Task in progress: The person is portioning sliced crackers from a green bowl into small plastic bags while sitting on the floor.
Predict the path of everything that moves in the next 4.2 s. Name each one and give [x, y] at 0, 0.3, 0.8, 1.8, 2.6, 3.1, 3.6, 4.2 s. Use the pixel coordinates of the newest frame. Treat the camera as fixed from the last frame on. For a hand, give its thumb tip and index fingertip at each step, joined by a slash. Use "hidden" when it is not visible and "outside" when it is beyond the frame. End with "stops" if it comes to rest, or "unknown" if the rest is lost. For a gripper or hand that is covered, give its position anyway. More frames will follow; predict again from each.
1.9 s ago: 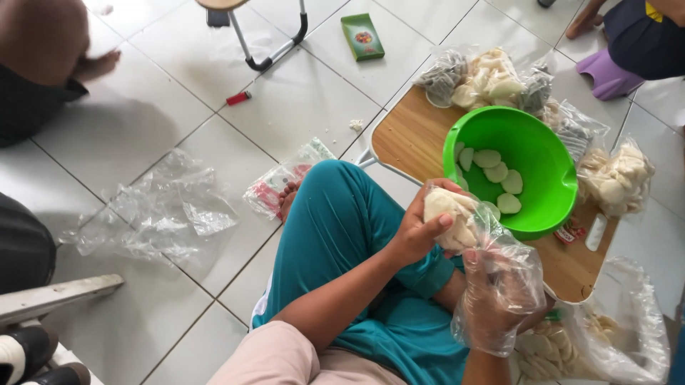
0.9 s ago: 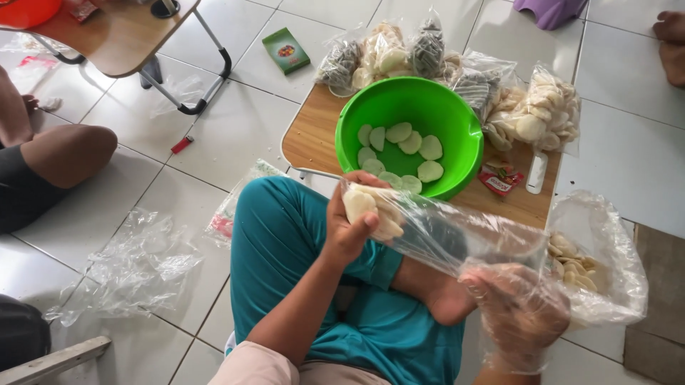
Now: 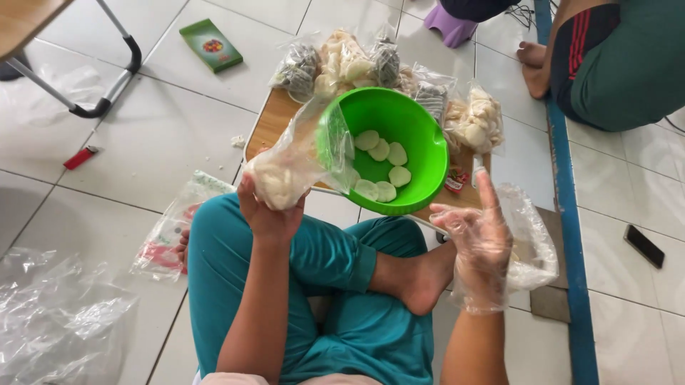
small clear plastic bag of crackers: [303, 155] [300, 154] [282, 156] [269, 148] [264, 137] [264, 131] [280, 132] [345, 159]
half-round white cracker slice: hidden hidden hidden hidden hidden [376, 168] [386, 182] [439, 162]
left hand: [241, 170]/[274, 151] [236, 169]/[258, 149] [226, 167]/[240, 147] [234, 161]/[266, 152] [221, 164]/[263, 149] [233, 170]/[268, 152] [286, 190]/[277, 153] [307, 213]/[313, 165]
right hand: [447, 215]/[484, 173] [487, 189]/[473, 144] [452, 174]/[449, 129] [357, 157]/[356, 129] [362, 166]/[359, 150] [367, 166]/[364, 161] [397, 184]/[402, 177] [473, 193]/[464, 166]

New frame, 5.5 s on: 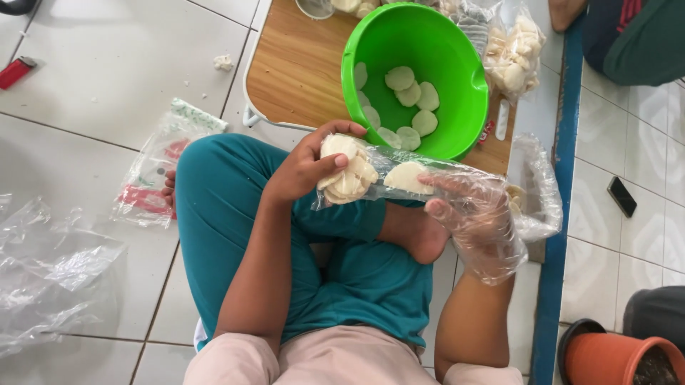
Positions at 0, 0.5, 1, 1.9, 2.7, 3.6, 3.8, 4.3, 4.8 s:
small clear plastic bag of crackers: [391, 179] [389, 172] [383, 172] [385, 197] [382, 179] [369, 155] [350, 141] [393, 190] [370, 151]
half-round white cracker slice: [408, 178] [402, 170] [391, 165] hidden hidden hidden hidden hidden hidden
left hand: [345, 161]/[361, 132] [349, 208]/[349, 119] [355, 208]/[353, 128] [365, 213]/[377, 133] [347, 201]/[320, 114] [311, 200]/[299, 124] [300, 197]/[282, 124] [293, 144]/[339, 132] [310, 168]/[332, 115]
right hand: [420, 203]/[423, 180] [417, 184]/[434, 172] [409, 172]/[419, 172] [393, 212]/[397, 199] [490, 237]/[536, 144] [479, 106]/[490, 66] [448, 143]/[448, 80] [440, 133]/[430, 131] [441, 117]/[452, 78]

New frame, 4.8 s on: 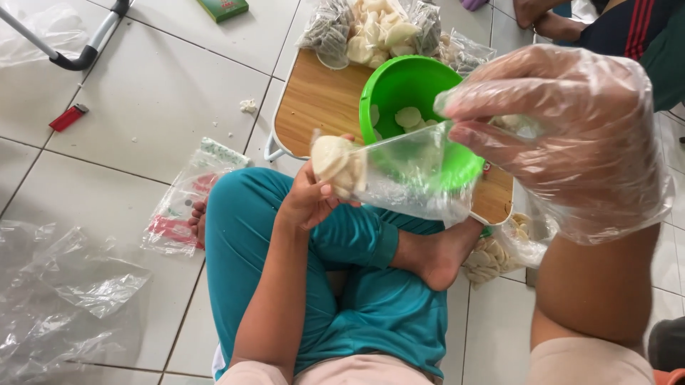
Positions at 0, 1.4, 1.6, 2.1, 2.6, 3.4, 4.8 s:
small clear plastic bag of crackers: [387, 171] [348, 130] [352, 114] [381, 141] [377, 160] stops
round white cracker slice: [408, 118] hidden [428, 113] [498, 87] [402, 154] [387, 163] [379, 168]
left hand: [331, 188]/[348, 143] [312, 171]/[289, 136] [318, 155]/[306, 122] [342, 176]/[318, 118] [347, 189]/[336, 128] [358, 182]/[349, 127] [356, 170]/[338, 117]
right hand: [451, 139]/[460, 109] [421, 131]/[413, 116] [450, 127]/[446, 111] [520, 105]/[526, 87] [462, 183]/[421, 164] [408, 174]/[408, 161] [385, 173]/[405, 155]

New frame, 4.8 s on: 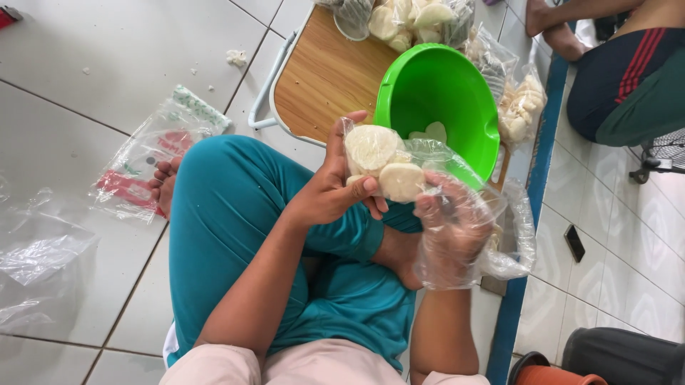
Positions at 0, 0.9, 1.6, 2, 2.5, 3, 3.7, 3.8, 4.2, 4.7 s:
small clear plastic bag of crackers: [401, 171] [393, 187] [414, 169] [420, 148] [413, 145] [359, 98] [315, 72] [309, 72] [320, 75] [322, 98]
round white cracker slice: [401, 182] [373, 195] [381, 172] [388, 157] [377, 160] [334, 131] hidden hidden hidden hidden
left hand: [373, 179]/[360, 109] [383, 210]/[364, 120] [343, 168]/[349, 113] [345, 176]/[343, 106] [351, 176]/[344, 102] [314, 151]/[326, 111] [312, 137]/[331, 103] [310, 137]/[331, 101] [322, 141]/[340, 104] [294, 145]/[320, 107]
right hand: [408, 189]/[432, 171] [386, 219]/[403, 213] [479, 229]/[505, 226] [504, 198]/[522, 187] [507, 202]/[534, 190] [551, 195]/[586, 155] [603, 260]/[584, 199] [602, 265]/[580, 203] [590, 248]/[567, 222] [517, 166]/[511, 161]

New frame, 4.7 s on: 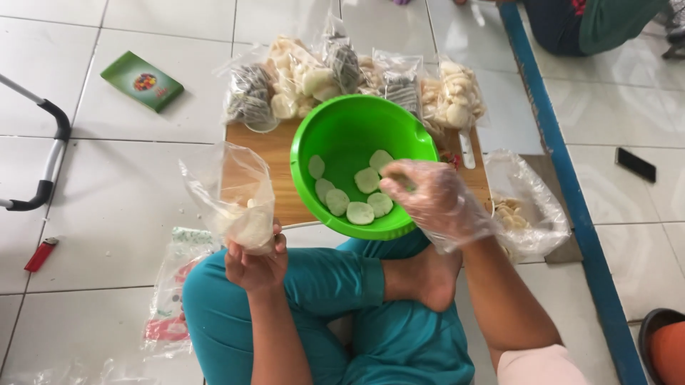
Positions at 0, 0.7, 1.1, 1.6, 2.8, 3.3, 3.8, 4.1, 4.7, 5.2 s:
small clear plastic bag of crackers: [236, 201] [264, 201] [264, 202] [267, 211] [301, 230] [309, 255] [304, 256] [309, 253] [323, 250] [326, 259]
round white cracker slice: [367, 180] hidden hidden [389, 182] [430, 200] [376, 242] [333, 258] [329, 254] [339, 253] [333, 266]
left hand: [230, 249]/[239, 208] [243, 246]/[242, 211] [244, 242]/[249, 210] [240, 243]/[254, 217] [264, 263]/[261, 216] [281, 264]/[269, 215] [283, 267]/[271, 216] [282, 267]/[276, 211] [304, 265]/[289, 207] [315, 281]/[295, 213]
right hand: [384, 181]/[385, 176] [353, 198]/[355, 179] [361, 211]/[366, 205] [398, 182]/[394, 166] [442, 227]/[443, 215] [388, 280]/[387, 265] [343, 287]/[334, 270] [346, 268]/[337, 264] [350, 256]/[352, 251] [346, 261]/[350, 256]

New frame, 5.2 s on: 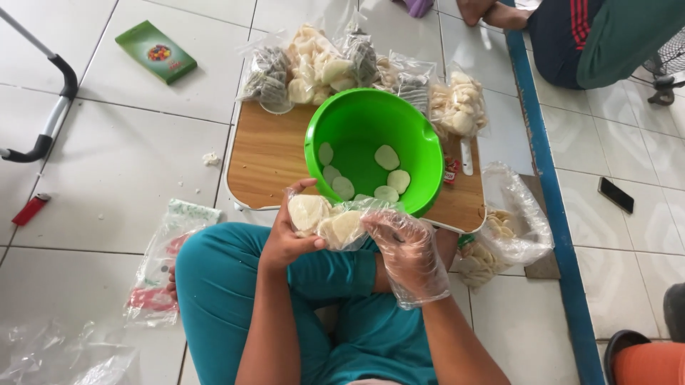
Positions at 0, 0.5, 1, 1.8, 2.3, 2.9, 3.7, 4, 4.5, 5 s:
small clear plastic bag of crackers: [337, 221] [335, 233] [341, 240] [311, 229] [303, 221] [295, 230] [298, 223] [271, 202] [277, 238] [289, 204]
round white cracker slice: [345, 228] [334, 241] [337, 253] [320, 243] [307, 243] [293, 252] [292, 229] hidden hidden hidden
left hand: [323, 243]/[310, 177] [326, 253]/[308, 183] [313, 251]/[301, 182] [300, 251]/[287, 188] [277, 242]/[282, 180] [290, 268]/[259, 181] [269, 234]/[233, 184] [230, 226]/[261, 185] [256, 218]/[305, 208] [282, 253]/[292, 193]
right hand: [359, 223]/[363, 219] [356, 242]/[357, 240] [375, 270]/[372, 261] [331, 260]/[323, 226] [312, 241]/[305, 226] [323, 256]/[310, 246] [365, 268]/[369, 260] [371, 244]/[337, 218] [312, 253]/[310, 245] [319, 208]/[322, 201]

